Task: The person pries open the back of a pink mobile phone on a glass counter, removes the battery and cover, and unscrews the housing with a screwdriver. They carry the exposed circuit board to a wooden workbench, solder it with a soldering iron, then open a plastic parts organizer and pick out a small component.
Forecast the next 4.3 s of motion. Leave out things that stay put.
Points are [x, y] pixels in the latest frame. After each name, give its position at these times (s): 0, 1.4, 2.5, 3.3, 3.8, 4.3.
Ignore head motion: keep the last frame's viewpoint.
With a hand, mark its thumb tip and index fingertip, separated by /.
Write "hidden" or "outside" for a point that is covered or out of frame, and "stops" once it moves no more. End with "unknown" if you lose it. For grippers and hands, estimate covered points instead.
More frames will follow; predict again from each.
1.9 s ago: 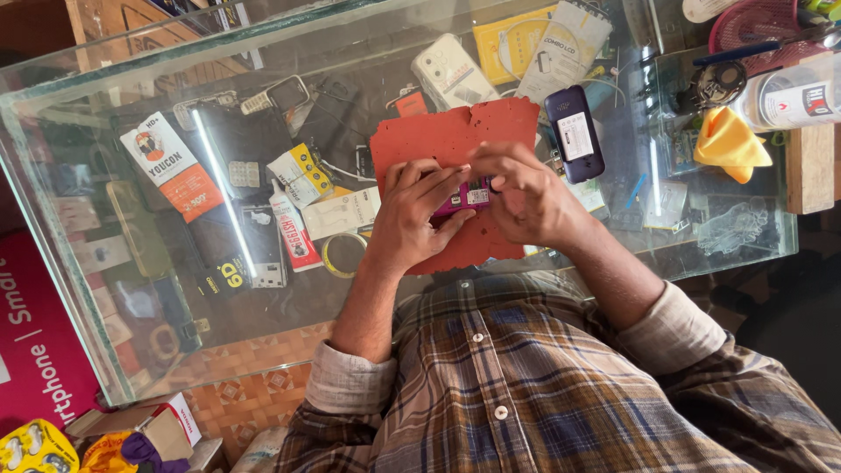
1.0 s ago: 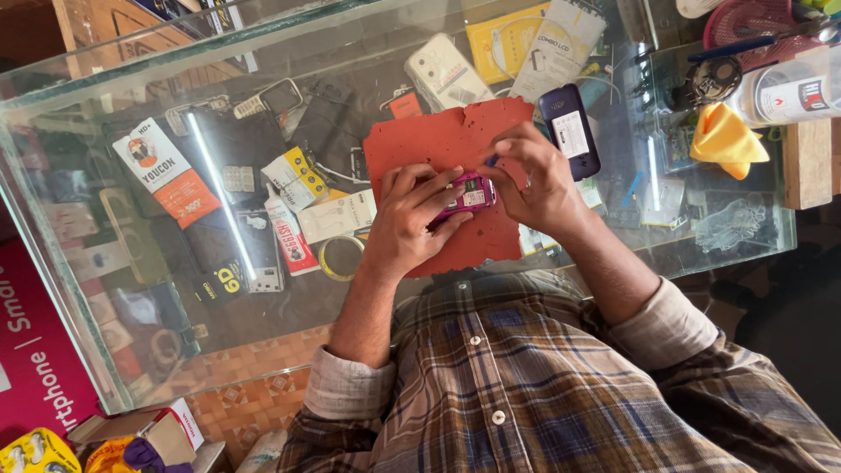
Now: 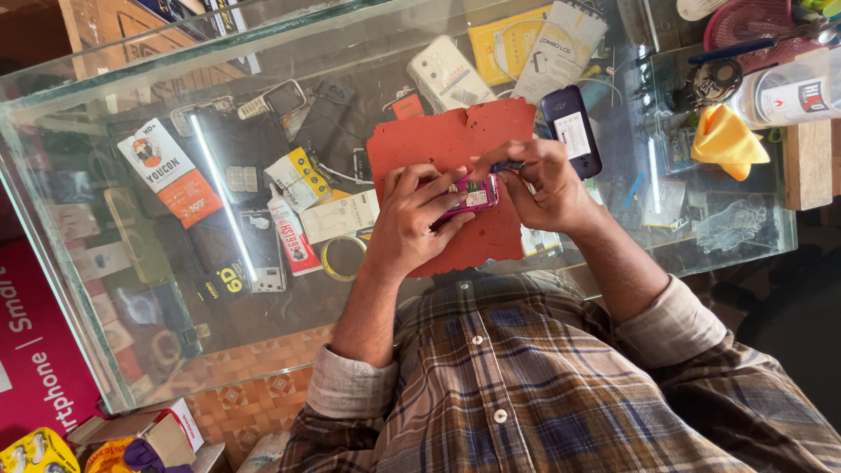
pink phone housing: [464, 197] [432, 190] [448, 195] [463, 206] [473, 213] [475, 216]
blue precision screwdriver: [505, 167] [610, 137] [659, 110] stops
left hand: [471, 220]/[461, 199] [426, 191]/[414, 142] [460, 194]/[438, 149] [484, 236]/[466, 154] [497, 245]/[469, 165] [500, 246]/[475, 168]
right hand: [502, 174]/[514, 145] [611, 152]/[613, 139] [488, 232]/[473, 208] [483, 220]/[476, 187] [499, 227]/[478, 195] [499, 231]/[483, 202]

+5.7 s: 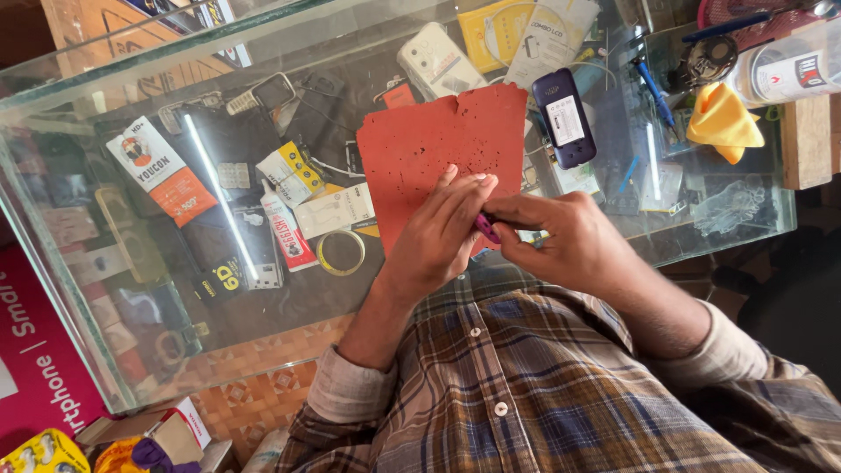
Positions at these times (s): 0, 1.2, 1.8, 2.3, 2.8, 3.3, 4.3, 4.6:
pink phone housing: [482, 225] [485, 220] [496, 229] [505, 226] [429, 205] [440, 194] [453, 199] [453, 196]
dark phone front cover with keypad: hidden hidden hidden hidden [429, 195] [442, 188] [459, 195] [458, 192]
left hand: [482, 231]/[487, 180] [485, 224]/[479, 166] [489, 227]/[487, 172] [491, 222]/[501, 179] [456, 222]/[395, 146] [465, 211]/[421, 155] [491, 221]/[450, 157] [492, 227]/[446, 157]
right hand: [501, 232]/[486, 202] [515, 240]/[481, 197] [518, 235]/[500, 208] [523, 228]/[506, 202] [480, 232]/[468, 211] [492, 229]/[462, 194] [478, 219]/[469, 185] [478, 213]/[461, 179]

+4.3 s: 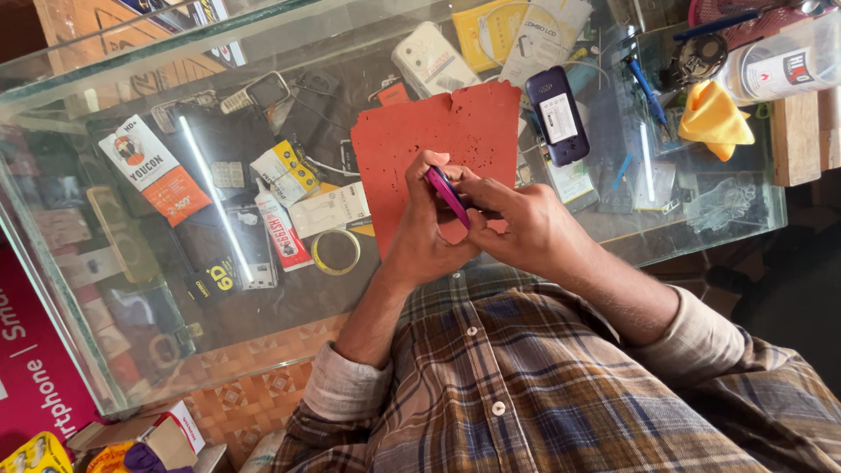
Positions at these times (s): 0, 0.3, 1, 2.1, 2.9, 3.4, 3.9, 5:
pink phone housing: [448, 197] [448, 194] [451, 193] [424, 195] [422, 196] [440, 206] [429, 200] [439, 197]
dark phone front cover with keypad: [453, 193] [453, 191] hidden [436, 186] [488, 142] [481, 144] stops
phone circuit board with screen: hidden hidden hidden hidden [424, 198] [441, 208] [429, 197] [439, 199]
blue precision screwdriver: [647, 91] [647, 91] [647, 91] [647, 91] [647, 91] [647, 91] [647, 91] [538, 194]
left hand: [486, 219]/[444, 155] [487, 225]/[440, 155] [493, 229]/[442, 150] [450, 225]/[408, 130] [355, 176]/[413, 126] [396, 176]/[443, 159] [466, 204]/[409, 147] [474, 221]/[421, 155]
right hand: [473, 217]/[463, 183] [472, 210]/[456, 177] [469, 201]/[450, 163] [487, 222]/[454, 179] [523, 164]/[526, 153] [473, 228]/[475, 192] [584, 126]/[585, 119] [501, 201]/[516, 181]

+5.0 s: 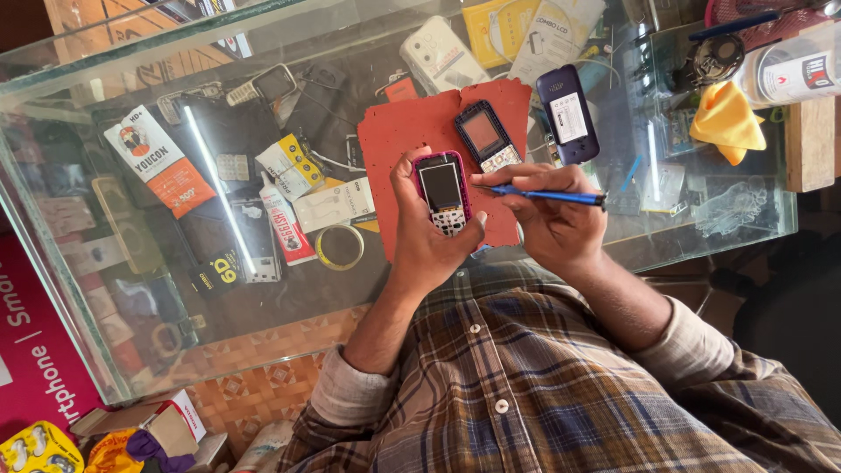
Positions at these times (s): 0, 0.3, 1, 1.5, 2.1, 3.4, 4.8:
pink phone housing: [444, 194] [448, 197] [437, 192] [435, 194] [453, 188] [430, 199] [453, 212]
phone circuit board with screen: [444, 197] [450, 201] [438, 194] [436, 198] [457, 189] [444, 188] [477, 218]
blue precision screwdriver: [545, 194] [531, 200] [555, 182] [532, 228] [542, 158] [530, 274] [519, 182]
left hand: [480, 220]/[428, 152] [485, 218]/[433, 154] [488, 217]/[417, 144] [483, 223]/[410, 148] [451, 208]/[416, 140] [461, 223]/[417, 158] [448, 218]/[465, 176]
right hand: [507, 200]/[524, 181] [494, 193]/[511, 182] [526, 189]/[532, 174] [496, 224]/[510, 209] [516, 168]/[517, 161] [484, 242]/[501, 232] [497, 203]/[514, 197]

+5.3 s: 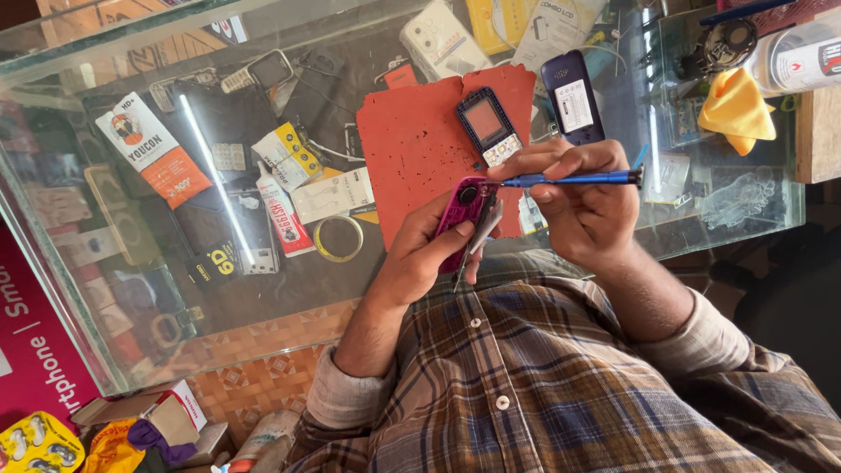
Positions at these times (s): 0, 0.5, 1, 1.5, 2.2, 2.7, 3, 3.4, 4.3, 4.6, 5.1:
pink phone housing: [460, 221] [467, 227] [470, 230] [469, 223] [431, 187] [432, 176] [477, 186] stops
phone circuit board with screen: [478, 234] [475, 248] [483, 248] [488, 246] [475, 200] [487, 189] [483, 192] [457, 194] [455, 205] [415, 188] [392, 189]
blue precision screwdriver: [568, 179] [559, 156] [567, 170] [567, 161] [528, 160] [538, 149] [539, 145] [524, 185] [529, 209] [626, 113] [651, 108]
left hand: [469, 225]/[491, 195] [470, 231]/[494, 198] [478, 233]/[501, 212] [484, 239]/[498, 214] [468, 201]/[456, 169] [425, 167]/[409, 142] [469, 194]/[461, 182] [451, 198]/[455, 190] [450, 215]/[451, 215] [411, 195]/[410, 189] [390, 195]/[388, 191]
right hand: [537, 187]/[562, 169] [540, 168]/[551, 152] [538, 182]/[554, 167] [557, 174]/[560, 163] [512, 179]/[501, 174] [511, 166]/[508, 170] [510, 165]/[509, 166] [503, 210]/[491, 203] [508, 234]/[507, 236] [618, 133]/[620, 121] [503, 202]/[542, 160]

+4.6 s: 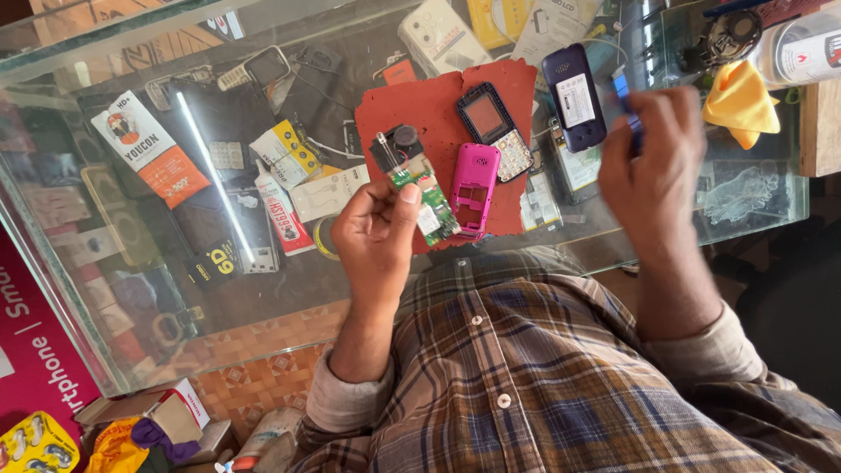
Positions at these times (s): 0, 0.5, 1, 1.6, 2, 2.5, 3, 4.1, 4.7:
pink phone housing: [473, 191] [473, 191] [452, 182] [469, 176] [469, 176] hidden hidden hidden hidden
phone circuit board with screen: [415, 185] [391, 187] [368, 215] [347, 230] [283, 259] [153, 242] [148, 217] outside outside
blue precision screwdriver: [628, 108] [654, 102] [654, 102] [654, 102] hidden hidden hidden hidden hidden
left hand: [411, 192]/[409, 187] [389, 192]/[388, 189] [369, 223]/[369, 205] [340, 266]/[343, 240] [288, 284]/[301, 262] [87, 396]/[129, 362] outside/[4, 308] outside outside
right hand: [619, 128]/[621, 115] [503, 198]/[542, 156] [490, 200]/[491, 160] [374, 238]/[371, 217] [283, 270]/[269, 267] [157, 246]/[150, 242] [143, 223]/[144, 207] outside outside

